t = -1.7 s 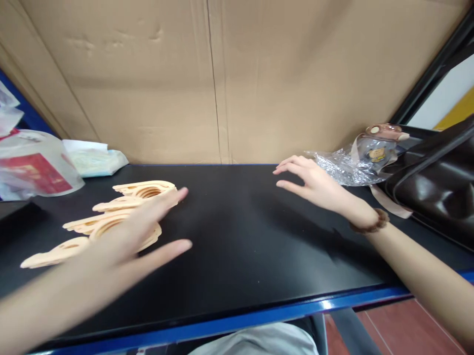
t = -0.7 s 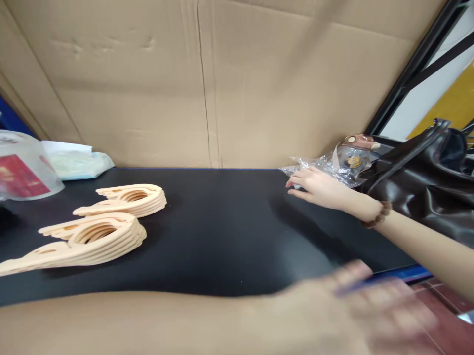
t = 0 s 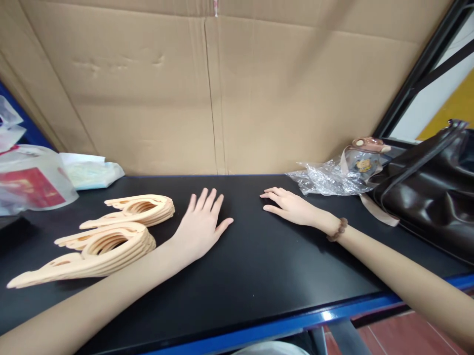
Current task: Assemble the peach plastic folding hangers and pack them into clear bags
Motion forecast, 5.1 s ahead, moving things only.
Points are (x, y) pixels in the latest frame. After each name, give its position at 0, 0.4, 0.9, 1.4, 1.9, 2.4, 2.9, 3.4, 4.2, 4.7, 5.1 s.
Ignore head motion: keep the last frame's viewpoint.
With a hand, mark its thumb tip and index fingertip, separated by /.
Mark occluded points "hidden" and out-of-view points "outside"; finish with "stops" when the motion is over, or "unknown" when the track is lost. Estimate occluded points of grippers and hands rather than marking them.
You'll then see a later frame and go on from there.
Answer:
clear plastic bag: (324, 177) (324, 177) (328, 168) (253, 208) (240, 217) (249, 232) (254, 236) (264, 240) (254, 226) (253, 228) (257, 225)
right hand: (266, 207)/(261, 196) (302, 186)/(306, 183) (307, 174)/(320, 162) (252, 256)/(236, 236) (266, 220)/(263, 221) (268, 202)/(264, 193) (264, 226)/(252, 223) (254, 256)/(235, 223) (267, 200)/(254, 200) (268, 200)/(271, 204) (272, 197)/(276, 201)

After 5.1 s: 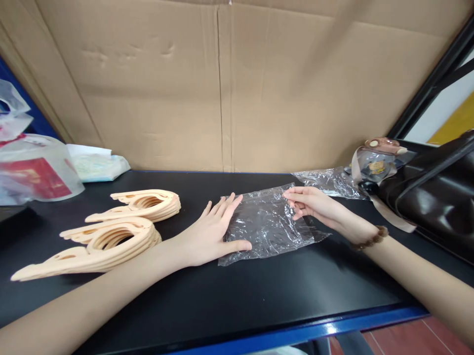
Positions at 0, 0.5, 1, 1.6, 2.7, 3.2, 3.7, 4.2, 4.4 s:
clear plastic bag: (268, 225) (267, 229) (264, 226) (264, 228) (267, 232) (264, 235) stops
peach folding hanger: (140, 201) (140, 201) (140, 201) (140, 201) (140, 201) (140, 201) (136, 202) (163, 182) (206, 168)
left hand: (250, 246)/(242, 196) (247, 224)/(237, 191) (246, 223)/(235, 192) unknown
right hand: (282, 196)/(286, 200) (281, 205)/(283, 203) (286, 188)/(266, 195) (273, 242)/(255, 214) (291, 202)/(290, 210) (199, 202)/(197, 192) (151, 219)/(128, 179) (176, 194)/(166, 159) (220, 185)/(213, 147)

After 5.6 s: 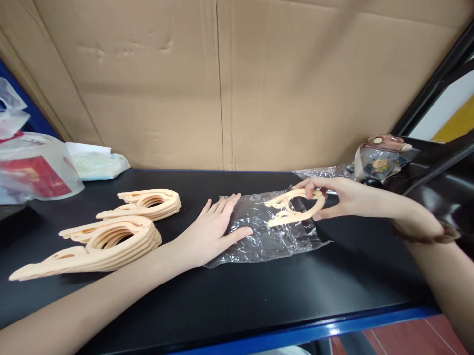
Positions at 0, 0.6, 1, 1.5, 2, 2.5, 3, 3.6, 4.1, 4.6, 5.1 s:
peach folding hanger: (295, 206) (274, 211) (264, 208) (246, 208) (241, 207) (240, 206) (241, 207) (242, 209) stops
left hand: (251, 229)/(242, 197) (238, 207)/(231, 193) (227, 208)/(227, 196) (236, 213)/(228, 197) (237, 214)/(229, 198) (235, 211)/(235, 199) (230, 204)/(232, 193) (235, 208)/(240, 199) (238, 211)/(243, 198) (237, 210)/(243, 200) (237, 209)/(247, 198)
right hand: (310, 216)/(310, 200) (292, 216)/(299, 210) (284, 214)/(289, 210) (274, 214)/(266, 204) (274, 230)/(256, 213) (272, 234)/(254, 216) (280, 224)/(261, 207) (275, 236)/(254, 214) (273, 242)/(252, 209) (273, 240)/(252, 218) (298, 184)/(293, 190)

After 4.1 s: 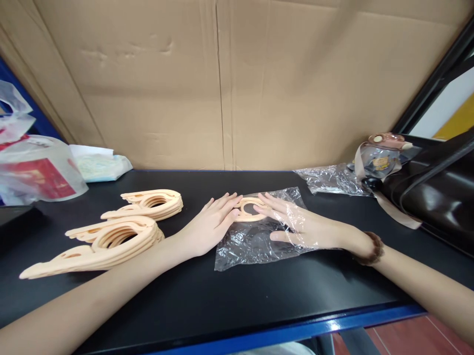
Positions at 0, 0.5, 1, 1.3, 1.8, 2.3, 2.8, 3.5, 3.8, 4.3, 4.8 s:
clear plastic bag: (267, 230) (266, 231) (267, 232) (267, 232) (267, 232) (267, 232) (267, 232) (267, 232) (267, 232) (262, 236) (260, 239)
peach folding hanger: (147, 201) (147, 201) (147, 201) (147, 201) (145, 203) (267, 164) (330, 224) (277, 235) (257, 242) (254, 245) (252, 246)
left hand: (239, 210)/(243, 198) (238, 209)/(243, 199) (238, 208)/(247, 198) (243, 231)/(264, 224) (250, 241)/(262, 238) (223, 196)/(234, 185) (229, 206)/(238, 200) stops
right hand: (273, 240)/(253, 208) (274, 238)/(253, 216) (298, 183)/(293, 189) (207, 194)/(200, 184) (152, 219)/(139, 188) (277, 179)/(273, 150) (343, 237)/(330, 209) (301, 243)/(293, 209) (303, 239)/(284, 217) (290, 262)/(273, 208) (281, 258)/(267, 212)

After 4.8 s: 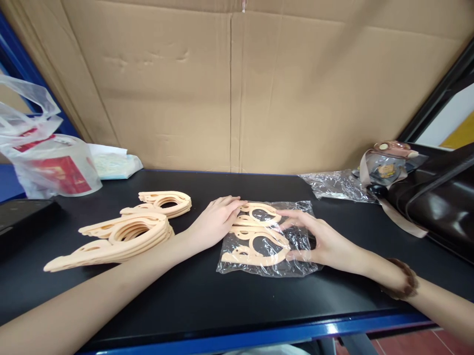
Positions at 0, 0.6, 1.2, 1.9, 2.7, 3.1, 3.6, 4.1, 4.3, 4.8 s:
clear plastic bag: (268, 239) (275, 247) (275, 247) (275, 247) (275, 247) (285, 236) (280, 236) (280, 234) (281, 233) (276, 234)
peach folding hanger: (161, 203) (161, 203) (155, 203) (300, 182) (295, 214) (272, 212) (262, 210) stops
left hand: (238, 208)/(246, 203) (252, 216)/(257, 205) (253, 224)/(255, 224) (256, 224)/(260, 209) (250, 213)/(251, 199) (242, 203)/(247, 196) (240, 205)/(246, 198) (235, 203)/(245, 199) (233, 201)/(241, 201) (242, 206)/(245, 199)
right hand: (287, 259)/(274, 214) (306, 208)/(297, 201) (153, 219)/(151, 196) (308, 190)/(295, 169) (315, 232)/(309, 207) (288, 218)/(295, 195) (281, 219)/(283, 189) (292, 211)/(290, 219) (286, 222)/(274, 216) (281, 222)/(285, 216)

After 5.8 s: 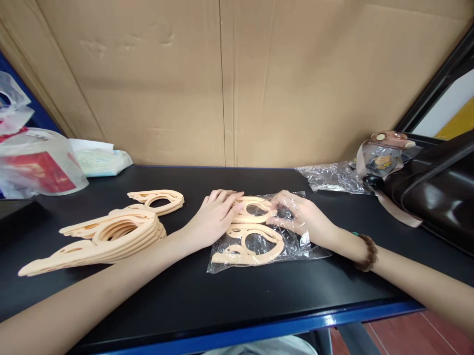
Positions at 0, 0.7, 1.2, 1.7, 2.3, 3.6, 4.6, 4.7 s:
clear plastic bag: (265, 233) (265, 234) (265, 235) (268, 234) (271, 236) (271, 241) stops
peach folding hanger: (153, 201) (153, 201) (153, 201) (153, 201) (153, 201) (153, 201) (155, 191) (173, 174)
left hand: (241, 204)/(245, 196) (240, 197)/(246, 197) (247, 207)/(252, 195) (246, 211)/(253, 200) (246, 212)/(254, 200) (247, 213)/(254, 201) (247, 215)/(250, 208) (248, 214)/(253, 201)
right hand: (269, 221)/(273, 213) (268, 220)/(264, 204) (271, 220)/(263, 204) (292, 192)/(301, 193) (285, 200)/(295, 190) (288, 205)/(287, 194) (162, 204)/(157, 177) (177, 187)/(174, 160)

